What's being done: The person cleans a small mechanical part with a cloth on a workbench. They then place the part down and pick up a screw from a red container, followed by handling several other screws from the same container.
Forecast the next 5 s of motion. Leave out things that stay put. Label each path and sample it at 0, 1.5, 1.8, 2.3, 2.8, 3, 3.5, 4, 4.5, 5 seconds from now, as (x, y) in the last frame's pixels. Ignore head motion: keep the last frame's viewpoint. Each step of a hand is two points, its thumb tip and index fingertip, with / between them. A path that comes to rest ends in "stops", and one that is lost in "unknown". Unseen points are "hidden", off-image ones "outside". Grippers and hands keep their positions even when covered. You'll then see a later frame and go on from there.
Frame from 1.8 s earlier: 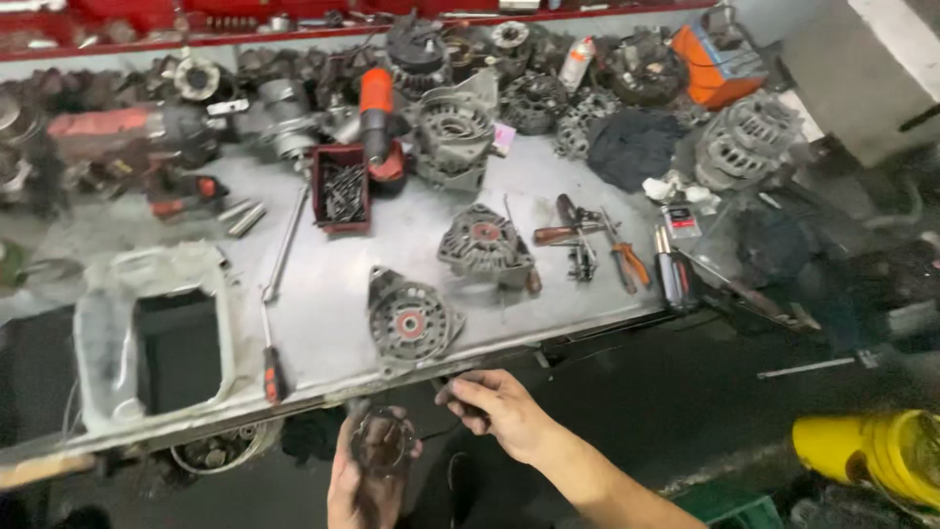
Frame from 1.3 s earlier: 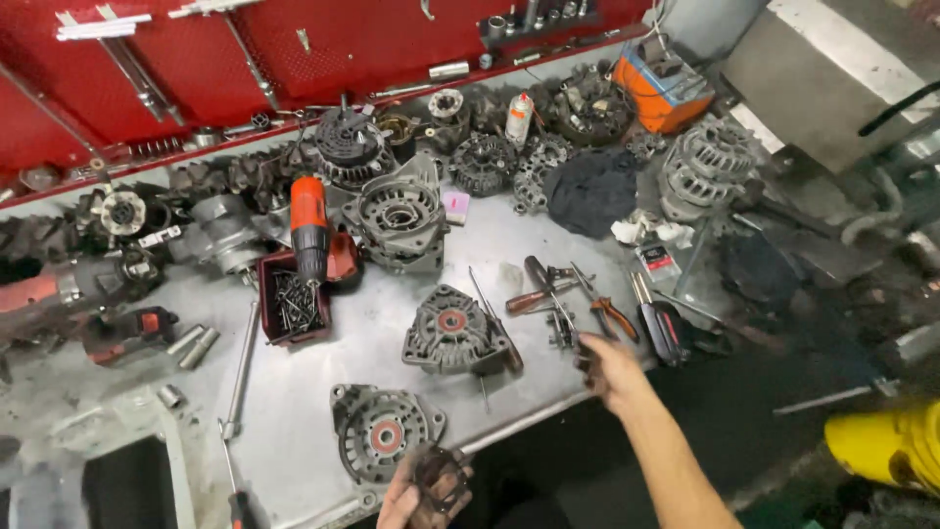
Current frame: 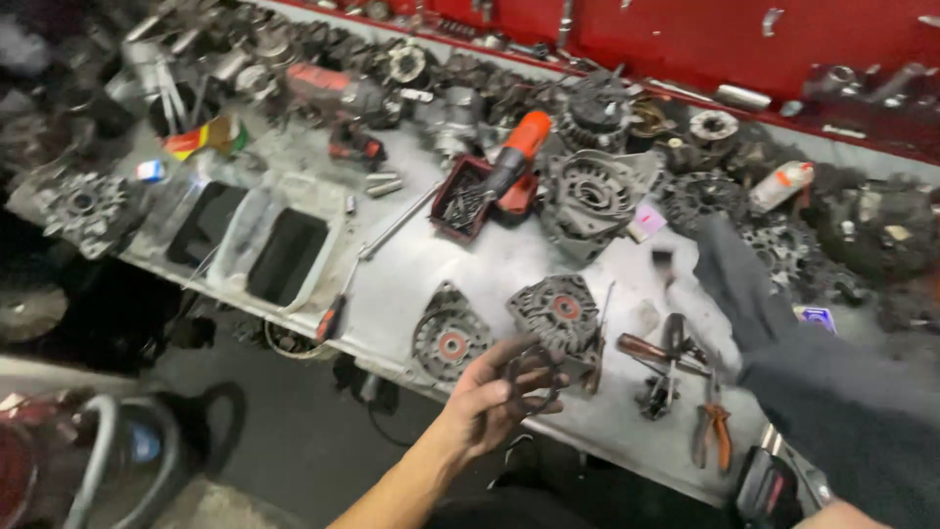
dark gray cloth: hidden (337, 483) (337, 483) (334, 489) (322, 493) (321, 492) (334, 494) (302, 511) (290, 514) (288, 519)
left hand: (500, 390)/(531, 339) (329, 494)/(348, 470) (338, 494)/(351, 477) (325, 515)/(336, 487) outside/(310, 481) (305, 528)/(313, 477) (294, 522)/(296, 460) (276, 499)/(296, 453) (244, 528)/(262, 469) (253, 515)/(277, 477)

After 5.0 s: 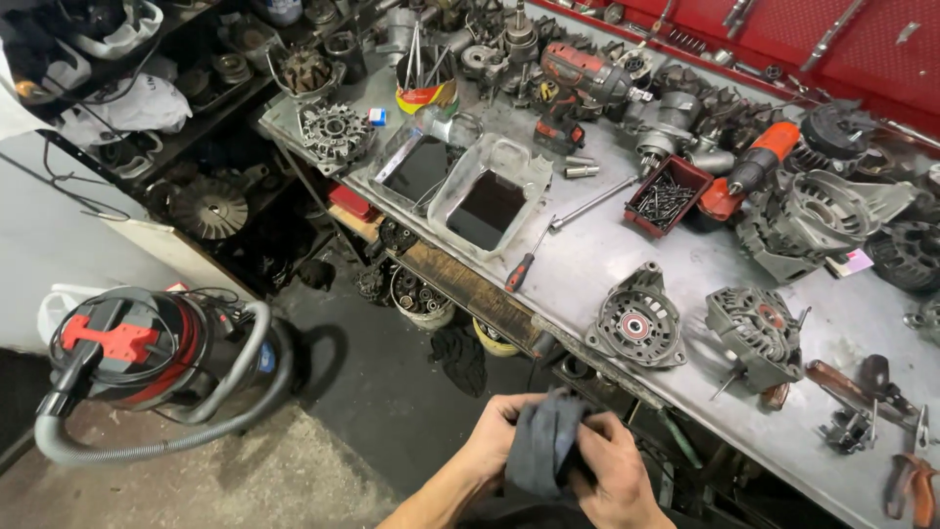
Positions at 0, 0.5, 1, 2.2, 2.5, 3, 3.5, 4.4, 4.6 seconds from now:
small metal retaining ring: hidden hidden hidden (515, 422) (516, 421) (518, 419) (514, 427) (508, 441) (505, 440)
dark gray cloth: (543, 444) (568, 431) (566, 430) (628, 465) (534, 478) (575, 446) (531, 461) (535, 459) (501, 447)
left hand: (557, 427)/(567, 399) (564, 431)/(563, 387) (558, 431)/(546, 382) (485, 433)/(513, 382) (532, 444)/(542, 405) (497, 424)/(522, 386) (532, 439)/(539, 406) (490, 395)/(514, 410) (478, 390)/(515, 404)
right hand: (577, 470)/(569, 420) (581, 451)/(588, 407) (575, 443)/(583, 402) (575, 480)/(595, 455) (562, 487)/(544, 422) (579, 455)/(604, 403) (550, 483)/(530, 432) (529, 456)/(538, 439) (497, 457)/(500, 437)

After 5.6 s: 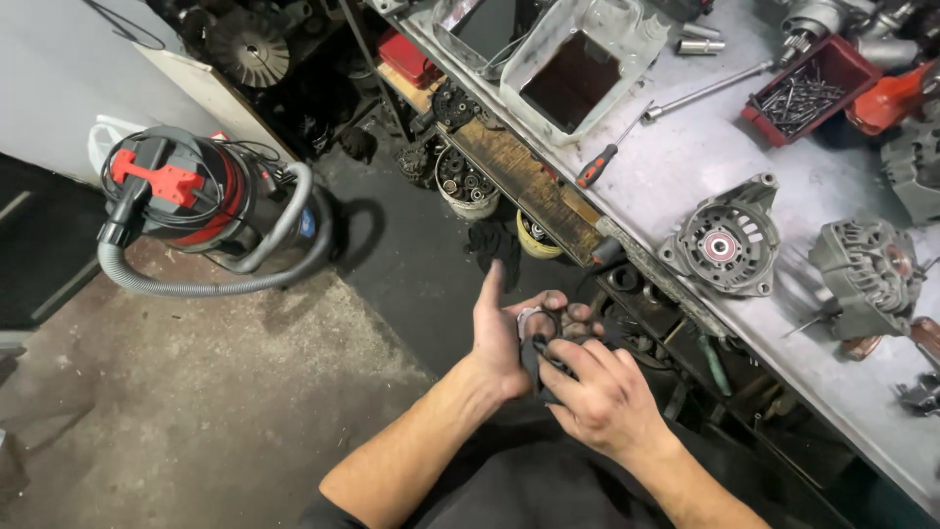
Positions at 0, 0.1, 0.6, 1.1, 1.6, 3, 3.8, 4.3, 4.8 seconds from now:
small metal retaining ring: (538, 328) (529, 325) (528, 332) hidden hidden (551, 371) (547, 344) (539, 318) (538, 321)
dark gray cloth: (543, 363) (543, 364) (546, 379) (540, 345) (541, 344) (574, 369) (575, 363) (565, 345) (559, 360)
left hand: (490, 262)/(547, 308) (483, 260)/(542, 306) (475, 258)/(543, 312) (500, 276)/(593, 312) (506, 273)/(607, 298) (557, 308)/(602, 307) (535, 279)/(585, 287) (502, 260)/(562, 269) (509, 271)/(564, 277)
right hand: (554, 410)/(537, 363) (553, 412)/(535, 366) (554, 422)/(525, 360) (546, 371)/(543, 333) (552, 375)/(549, 344) (569, 395)/(581, 362) (560, 379)/(564, 346) (551, 379)/(562, 340) (552, 388)/(554, 336)

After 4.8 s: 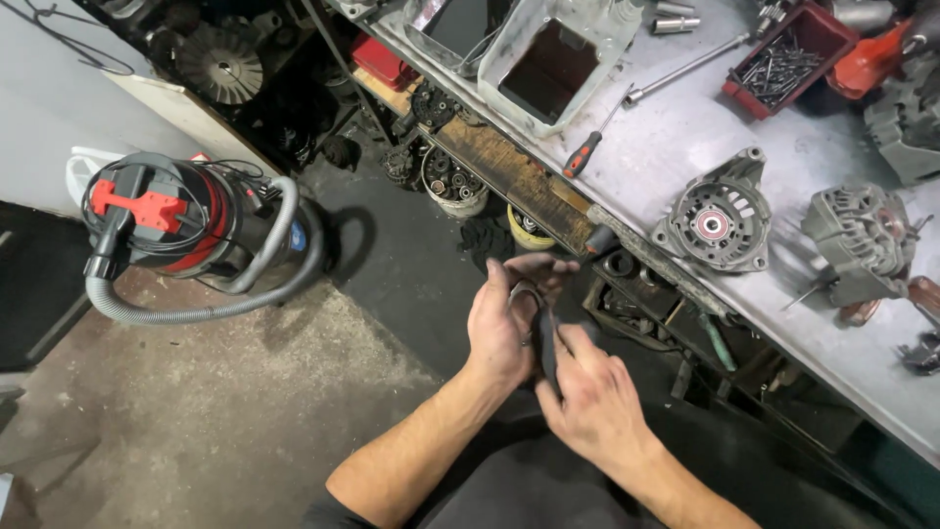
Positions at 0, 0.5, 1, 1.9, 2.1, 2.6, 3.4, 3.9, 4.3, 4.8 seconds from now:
small metal retaining ring: (526, 313) (524, 314) (530, 314) (554, 315) (570, 314) (566, 316) (561, 319) (563, 323) (551, 311) (568, 319)
dark gray cloth: (549, 350) (550, 337) (560, 331) (577, 338) (593, 364) (573, 320) (556, 341) (560, 355) (616, 337) (591, 339)
left hand: (492, 265)/(548, 267) (489, 266)/(547, 260) (484, 262)/(549, 252) (507, 266)/(552, 287) (527, 269)/(576, 278) (533, 267)/(608, 277) (551, 270)/(601, 315) (561, 285)/(586, 316) (548, 266)/(568, 294) (568, 285)/(596, 313)
right hand: (545, 379)/(543, 327) (547, 365)/(542, 315) (556, 361)/(553, 312) (565, 347)/(576, 317) (598, 329)/(586, 324) (570, 330)/(579, 300) (564, 374)/(553, 326) (569, 383)/(550, 339) (663, 348)/(673, 330) (568, 382)/(577, 357)

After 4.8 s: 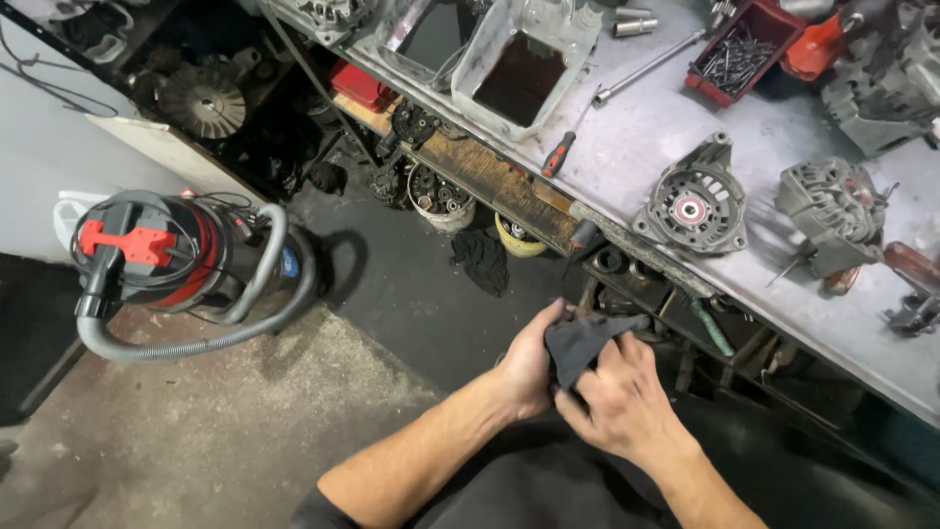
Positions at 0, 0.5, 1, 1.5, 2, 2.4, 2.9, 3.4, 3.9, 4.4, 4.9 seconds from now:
small metal retaining ring: (557, 327) (576, 334) (577, 341) (577, 348) (578, 328) (587, 335) (602, 346) (602, 348) (602, 350) (580, 330) (588, 347)
dark gray cloth: (582, 344) (592, 357) (601, 342) (615, 329) (642, 349) (623, 376) (613, 361) (616, 371) (611, 374) (616, 380) (605, 358)
left hand: (554, 292)/(583, 318) (563, 302)/(592, 334) (562, 305)/(625, 318) (579, 313)/(617, 305) (562, 300)/(598, 292) (571, 301)/(608, 297) (597, 334)/(620, 314) (610, 344)/(635, 326) (602, 351)/(627, 333) (574, 307)/(597, 304) (594, 318)/(598, 323)
right hand: (564, 390)/(569, 363) (569, 407)/(572, 387) (572, 389)/(585, 362) (578, 374)/(602, 354) (657, 352)/(642, 343) (652, 349)/(624, 329) (624, 344)/(614, 332) (632, 353)/(624, 348) (626, 356)/(619, 353) (648, 348)/(637, 340) (614, 332)/(607, 329)

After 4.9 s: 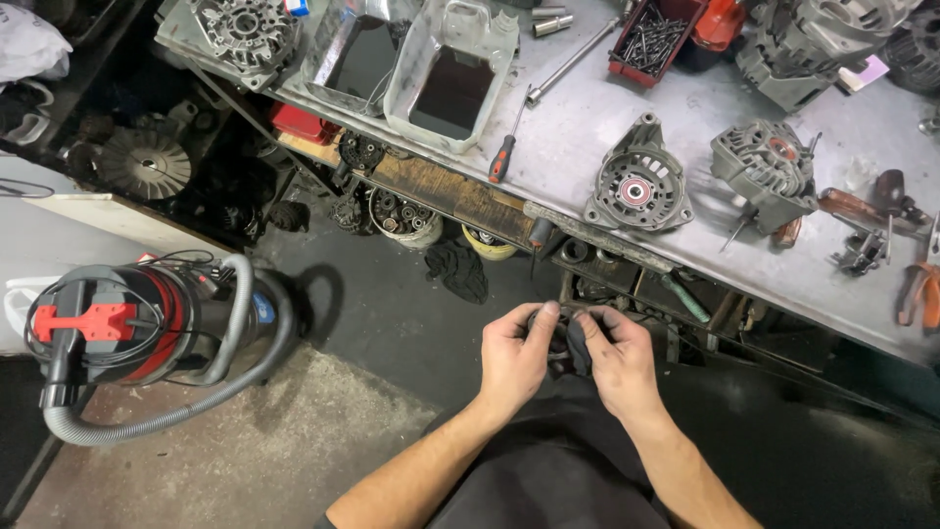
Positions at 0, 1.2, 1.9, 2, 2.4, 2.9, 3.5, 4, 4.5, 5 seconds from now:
small metal retaining ring: (557, 338) (563, 339) hidden hidden hidden (566, 345) hidden hidden (626, 336) (753, 324)
dark gray cloth: (577, 345) (580, 360) (576, 359) (573, 359) (576, 363) (615, 376) (587, 359) (570, 378) (698, 390) (816, 356)
left hand: (556, 309)/(563, 313) (555, 309)/(558, 311) (559, 314)/(556, 317) (565, 316)/(560, 318) (569, 320)/(566, 322) (559, 300)/(562, 308) (569, 312)/(565, 308) (557, 339)/(552, 358) (615, 298)/(628, 314) (762, 296)/(763, 304)
right hand: (581, 318)/(575, 316) (579, 340)/(575, 328) (573, 342)/(569, 336) (572, 336)/(570, 334) (577, 338)/(573, 341) (614, 354)/(599, 344) (596, 333)/(595, 328) (583, 350)/(580, 350) (788, 382)/(746, 359) (802, 342)/(827, 332)

